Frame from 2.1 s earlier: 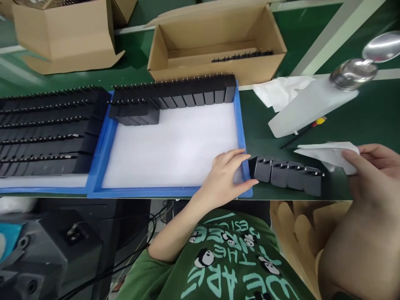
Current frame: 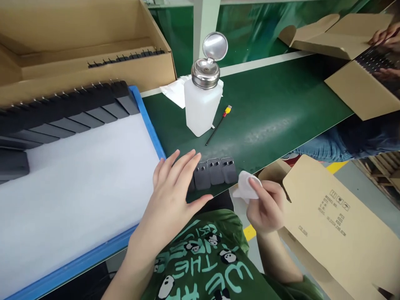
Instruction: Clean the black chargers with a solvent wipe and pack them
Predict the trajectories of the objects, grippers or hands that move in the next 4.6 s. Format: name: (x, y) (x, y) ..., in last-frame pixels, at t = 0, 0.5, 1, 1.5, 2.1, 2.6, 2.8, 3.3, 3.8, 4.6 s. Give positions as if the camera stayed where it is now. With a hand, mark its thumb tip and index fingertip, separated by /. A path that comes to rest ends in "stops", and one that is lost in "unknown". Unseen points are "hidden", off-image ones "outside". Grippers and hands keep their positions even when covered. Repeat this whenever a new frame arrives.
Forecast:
white cleaning wipe: (246, 187) (229, 186) (218, 189) (197, 192) (273, 178) (242, 157) (237, 155) (217, 156) (229, 155) (230, 155)
left hand: (208, 191)/(202, 156) (212, 182)/(213, 158) (197, 194)/(196, 155) (182, 187)/(192, 165) (194, 190)/(188, 156) (230, 199)/(239, 188) (227, 189)/(235, 179) (223, 185)/(232, 177) (225, 183)/(231, 177) (227, 183)/(231, 178)
right hand: (254, 191)/(255, 182) (228, 192)/(223, 180) (216, 194)/(206, 185) (194, 200)/(180, 193) (281, 172)/(273, 168) (247, 156)/(242, 148) (241, 154)/(233, 146) (223, 156)/(215, 166) (239, 157)/(226, 161) (240, 156)/(227, 160)

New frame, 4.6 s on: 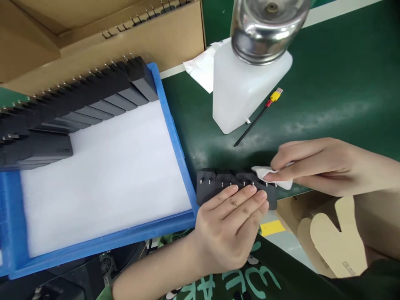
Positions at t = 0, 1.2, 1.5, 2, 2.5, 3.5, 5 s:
white cleaning wipe: (273, 177) (233, 173) (247, 171) (288, 184) (237, 176) (219, 183) (236, 213)
row of four black chargers: (236, 184) (233, 190) (235, 188) (236, 186) (233, 189) (231, 196) (232, 192)
left hand: (260, 213)/(267, 205) (237, 215)/(248, 207) (238, 212)/(249, 208) (253, 225)/(263, 219) (268, 218)/(275, 215) (222, 210)/(195, 168) (215, 206)/(201, 170)
right hand: (290, 178)/(269, 188) (252, 177)/(232, 188) (269, 171)/(245, 178) (295, 189)/(286, 178) (254, 174)/(233, 185) (226, 173)/(212, 196) (245, 238)/(224, 215)

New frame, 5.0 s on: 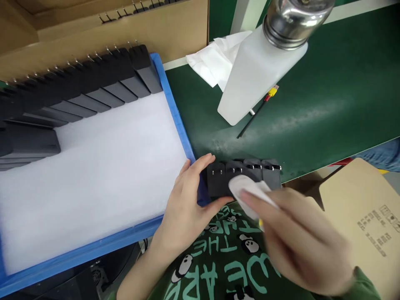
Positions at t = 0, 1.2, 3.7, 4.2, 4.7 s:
white cleaning wipe: (250, 194) (235, 203) hidden hidden (264, 187)
left hand: (226, 193)/(214, 157) (213, 191)/(215, 160) (219, 191)/(213, 152) (229, 183)/(228, 143) (228, 187)/(231, 150)
right hand: (259, 216)/(240, 196) (240, 221)/(222, 209) unknown

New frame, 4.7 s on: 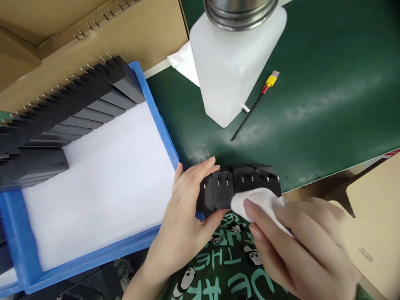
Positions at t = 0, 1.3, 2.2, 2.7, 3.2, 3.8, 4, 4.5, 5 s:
white cleaning wipe: (256, 204) (248, 204) (264, 191) (272, 184) (306, 182) (282, 212) (343, 203) (268, 147) (268, 147)
row of four black chargers: (238, 187) (242, 184) (255, 191) (258, 192) (271, 188) (273, 184) (273, 185) (236, 188) (238, 186)
left hand: (218, 200)/(215, 161) (234, 195)/(236, 149) (251, 207)/(262, 157) (247, 192)/(275, 151) (264, 196)/(288, 149) (265, 187)/(283, 150) (261, 204)/(271, 156) (224, 204)/(213, 166) (258, 196)/(268, 172)

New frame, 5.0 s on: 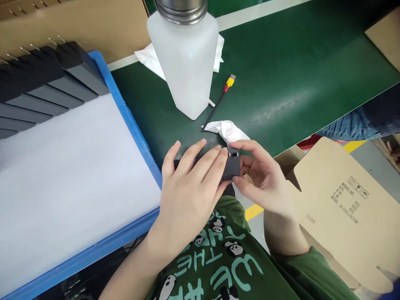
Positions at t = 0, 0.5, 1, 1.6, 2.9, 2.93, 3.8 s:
row of four black chargers: (206, 167) (207, 165) (217, 165) (225, 167) (196, 181) (195, 179) (205, 168)
silver craft knife: hidden hidden hidden hidden (311, 73) (311, 71) (319, 203)
left hand: (223, 173)/(228, 151) (221, 173)/(227, 153) (224, 174)/(225, 150) (222, 162)/(229, 152) (177, 180)/(173, 163) (179, 180)/(176, 163) (209, 187)/(227, 180)
right hand: (234, 177)/(232, 147) (231, 178)/(228, 148) (237, 175)/(227, 144) (237, 178)/(227, 146) (367, 31)/(347, 47) (362, 33)/(345, 49) (288, 199)/(288, 194)

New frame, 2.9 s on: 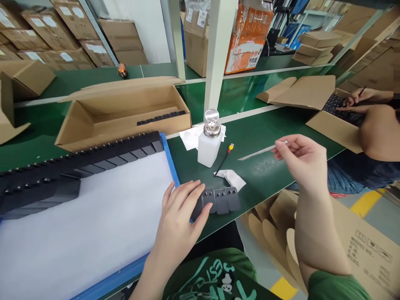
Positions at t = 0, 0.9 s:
silver craft knife: (264, 151) (284, 218)
left hand: (204, 202)/(205, 189) (220, 214)/(232, 209)
right hand: (274, 142)/(274, 145) (272, 221)/(267, 212)

